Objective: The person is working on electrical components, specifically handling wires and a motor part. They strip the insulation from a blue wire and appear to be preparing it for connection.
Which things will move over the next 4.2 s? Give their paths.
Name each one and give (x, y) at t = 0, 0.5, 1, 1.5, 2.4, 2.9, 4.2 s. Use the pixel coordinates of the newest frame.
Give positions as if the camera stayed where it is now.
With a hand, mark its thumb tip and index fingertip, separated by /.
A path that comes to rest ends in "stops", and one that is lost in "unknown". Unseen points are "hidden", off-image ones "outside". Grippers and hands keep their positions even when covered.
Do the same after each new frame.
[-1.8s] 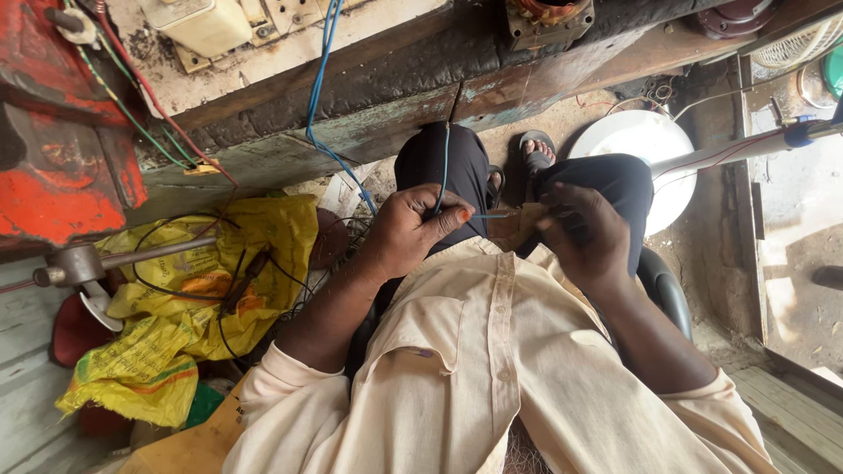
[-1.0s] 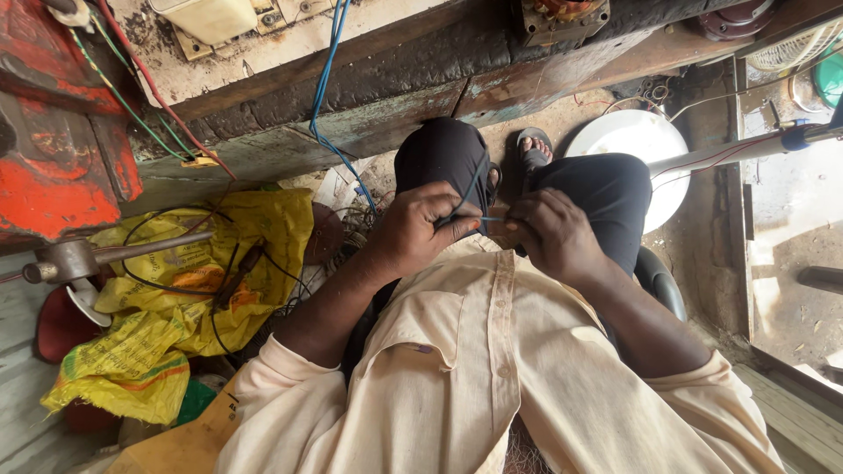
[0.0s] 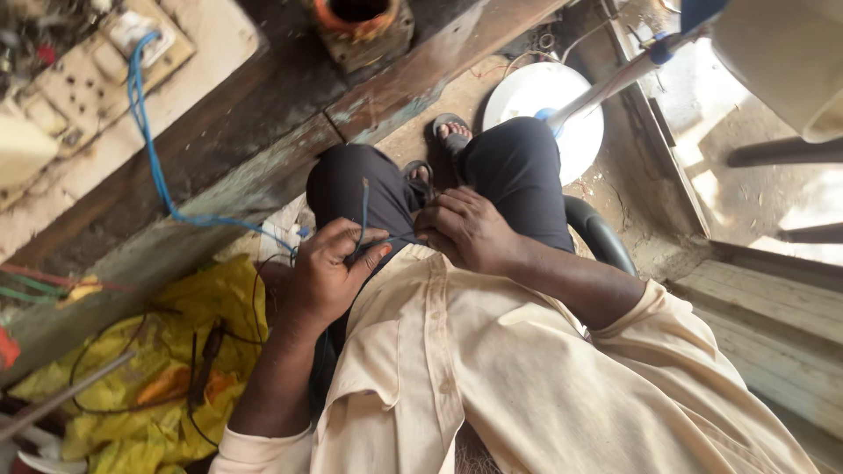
blue wire: (362, 230) (368, 228) (358, 219) (372, 240) (384, 246) (388, 255) (402, 248)
left hand: (387, 249)/(380, 237) (387, 244)/(384, 233) (386, 239)/(386, 230) (389, 248)/(383, 239) (391, 260)/(385, 249) (393, 269)/(390, 255) (399, 264)/(388, 256)
right hand: (423, 239)/(422, 225) (430, 225)/(427, 219) (440, 241)/(422, 226) (440, 248)/(424, 226) (444, 229)/(442, 225) (435, 228)/(412, 219) (442, 236)/(433, 219)

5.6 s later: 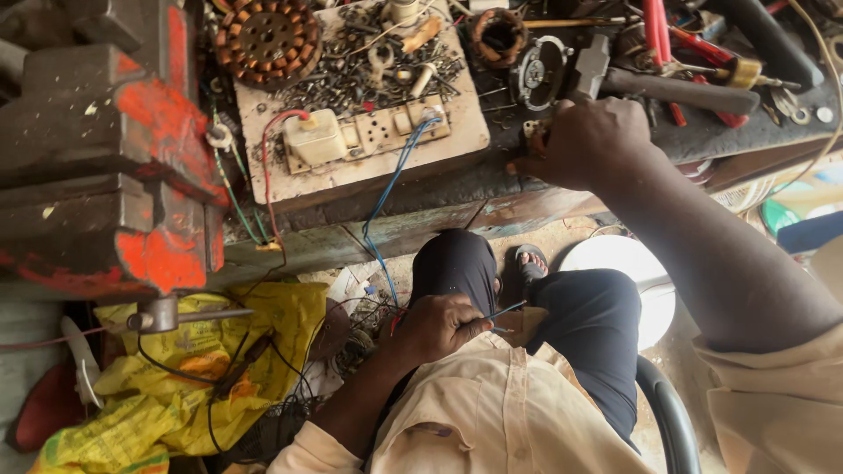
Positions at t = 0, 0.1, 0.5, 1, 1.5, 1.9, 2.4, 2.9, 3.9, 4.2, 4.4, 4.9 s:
blue wire: (493, 317) (492, 316) (493, 314) (394, 278) (516, 291) (531, 295) (532, 307) (551, 326) (500, 309) (505, 314) (499, 312) (473, 310)
left hand: (489, 327)/(479, 324) (489, 327)/(478, 324) (490, 324)/(478, 322) (472, 277)/(465, 280) (519, 315)/(524, 306) (524, 315)/(520, 310) (529, 321)/(521, 319) (535, 327)/(534, 322) (524, 137)/(515, 132) (517, 147)/(509, 137) (520, 143)/(514, 132) (535, 144)/(528, 134)
right hand: (513, 174)/(576, 131) (524, 170)/(575, 120) (556, 156)/(520, 112) (594, 172)/(588, 123) (551, 330)/(554, 320) (550, 321)/(546, 314) (542, 324)/(541, 320) (563, 343)/(563, 342) (598, 287)/(590, 282) (595, 277)/(587, 274) (580, 269)/(573, 263) (551, 256)/(545, 250)

